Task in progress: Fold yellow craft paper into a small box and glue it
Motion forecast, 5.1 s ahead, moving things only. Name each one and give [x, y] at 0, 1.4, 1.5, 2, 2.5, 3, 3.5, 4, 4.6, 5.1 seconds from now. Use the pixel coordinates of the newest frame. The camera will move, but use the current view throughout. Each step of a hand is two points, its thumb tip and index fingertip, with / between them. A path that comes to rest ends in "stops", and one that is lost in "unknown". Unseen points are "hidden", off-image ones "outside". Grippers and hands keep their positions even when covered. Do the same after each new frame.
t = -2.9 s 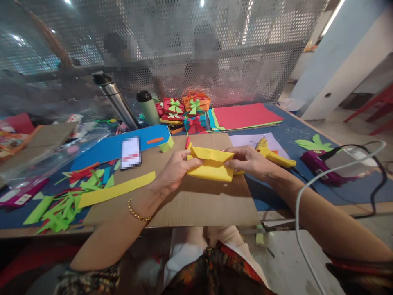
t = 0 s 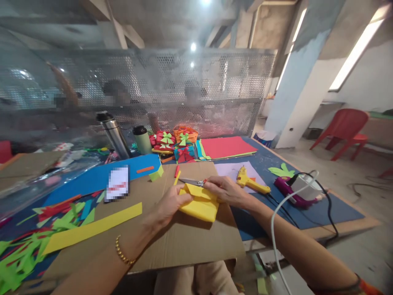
folded yellow paper box: [200, 202] [208, 215] [207, 214] [207, 215] [199, 201] [199, 201] [191, 190] [186, 187] [142, 189] [170, 204]
left hand: [197, 199]/[200, 192] [204, 198]/[200, 203] [204, 199]/[199, 204] [204, 199]/[199, 202] [198, 189]/[194, 192] [199, 189]/[192, 192] [189, 179]/[185, 180] [179, 172]/[179, 170] [134, 179]/[136, 177] [154, 196]/[157, 184]
right hand: [202, 183]/[209, 194] [200, 195]/[210, 202] [199, 195]/[210, 203] [198, 197]/[211, 204] [205, 184]/[215, 195] [205, 183]/[216, 194] [225, 179]/[215, 176] [214, 176]/[207, 172] [199, 185]/[198, 187] [207, 184]/[211, 186]

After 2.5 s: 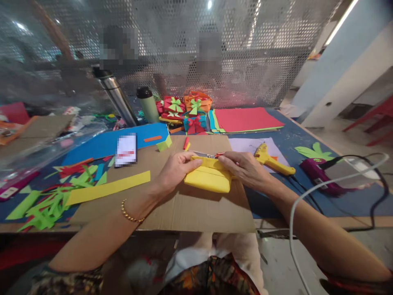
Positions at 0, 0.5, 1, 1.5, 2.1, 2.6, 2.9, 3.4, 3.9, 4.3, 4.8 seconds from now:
folded yellow paper box: [208, 175] [208, 174] [200, 163] [195, 159] [147, 157] [177, 174] [176, 175] [176, 175] [177, 162] [179, 154] [179, 154]
long yellow paper strip: [109, 188] [109, 188] [109, 188] [109, 188] [109, 188] [109, 188] [113, 186] [107, 184] [103, 192] [122, 191] [194, 192]
scissors with red and yellow handles: [220, 158] [220, 158] [220, 158] [220, 158] [220, 158] [217, 162] [216, 162] [217, 148] stops
left hand: [210, 162]/[203, 165] [211, 163]/[201, 165] [199, 151]/[194, 151] [187, 141]/[188, 140] [137, 146]/[139, 144] [161, 165]/[164, 154] [132, 184]/[134, 177] [127, 183]/[134, 179] [118, 192]/[129, 190] [130, 195]/[141, 193] [197, 195]/[204, 192]
right hand: [217, 158]/[227, 170] [217, 157]/[228, 170] [243, 154]/[231, 149] [229, 149]/[221, 144] [210, 158]/[208, 160] [219, 158]/[222, 160] [222, 163]/[225, 162] [220, 151]/[227, 151] [186, 170]/[191, 173] [201, 160]/[203, 166] [210, 199]/[207, 195]

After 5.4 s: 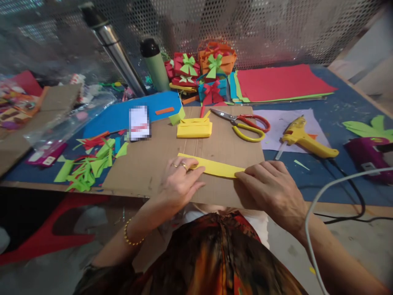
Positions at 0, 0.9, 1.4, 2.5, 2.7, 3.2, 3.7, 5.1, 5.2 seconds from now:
long yellow paper strip: [218, 169] [214, 168] [215, 168] [215, 169] [216, 168] [215, 166] [215, 166] [208, 166] [207, 167]
left hand: [202, 177]/[203, 170] [194, 164]/[193, 171] [196, 164]/[192, 170] [202, 175]/[207, 174] [202, 177]/[206, 172] [230, 203]/[231, 171] [215, 185]/[219, 175] [184, 162]/[180, 165] [184, 161]/[179, 165]
right hand: [241, 180]/[237, 178] [238, 173]/[242, 181] [238, 172]/[242, 180] [251, 174]/[246, 176] [251, 174]/[245, 178] [252, 174]/[246, 177] [218, 197]/[221, 174] stops

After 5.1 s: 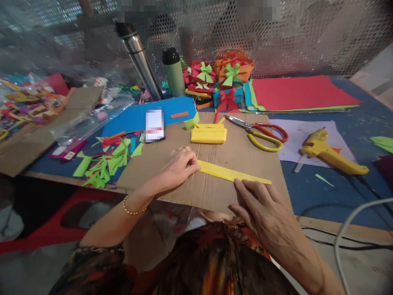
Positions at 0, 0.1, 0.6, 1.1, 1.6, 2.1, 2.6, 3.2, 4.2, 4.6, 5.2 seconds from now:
long yellow paper strip: [226, 173] [226, 173] [227, 173] [229, 173] [229, 173] [228, 173] [230, 175] stops
left hand: [197, 166]/[193, 169] [197, 165]/[192, 168] [188, 162]/[191, 161] [231, 219]/[227, 178] [237, 212]/[220, 170] [232, 217]/[228, 175] [221, 188]/[223, 172] [222, 171]/[217, 175] [221, 167]/[220, 171] stops
right hand: [231, 204]/[233, 181] [231, 205]/[233, 182] [232, 204]/[234, 182] [231, 203]/[232, 183] [229, 202]/[232, 181] [275, 204]/[276, 201] [260, 189]/[261, 198] [257, 186]/[260, 194] [260, 178]/[261, 185] [262, 179]/[261, 181] [266, 179]/[255, 179]

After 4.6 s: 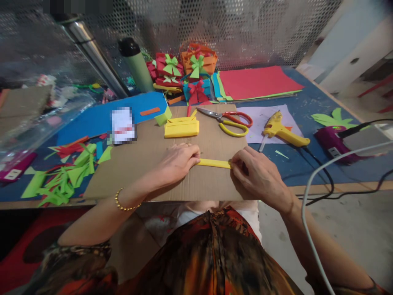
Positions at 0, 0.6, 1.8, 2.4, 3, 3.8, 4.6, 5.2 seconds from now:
left hand: [197, 158]/[196, 163] [197, 158]/[195, 163] [202, 172]/[214, 161] [182, 160]/[188, 156] [176, 158]/[180, 158] [176, 158]/[176, 162] [175, 157]/[173, 162] [176, 155]/[173, 161]
right hand: [234, 164]/[234, 165] [236, 163]/[228, 164] [251, 176]/[243, 179] [208, 192]/[213, 168] [208, 190]/[212, 168] [209, 188]/[211, 169] stops

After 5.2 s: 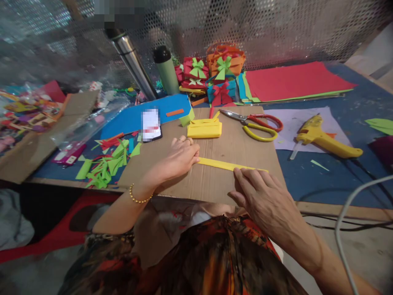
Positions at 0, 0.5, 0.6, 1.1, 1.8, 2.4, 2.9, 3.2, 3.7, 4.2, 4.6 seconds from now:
left hand: [197, 155]/[193, 160] [202, 170]/[206, 167] [200, 173]/[205, 165] [231, 205]/[226, 165] [229, 199]/[224, 167] [216, 190]/[196, 163] [200, 162]/[199, 167] [204, 163]/[202, 167] [203, 157]/[203, 164] [203, 154]/[204, 160] [203, 165]/[214, 161]
right hand: [230, 190]/[232, 174] [230, 191]/[234, 175] [231, 191]/[234, 174] [231, 190]/[229, 172] [263, 188]/[267, 188] [223, 194]/[228, 173] [229, 175]/[231, 179] [228, 170]/[230, 175] [231, 167]/[233, 172] [235, 161]/[236, 166] [243, 162]/[244, 166]

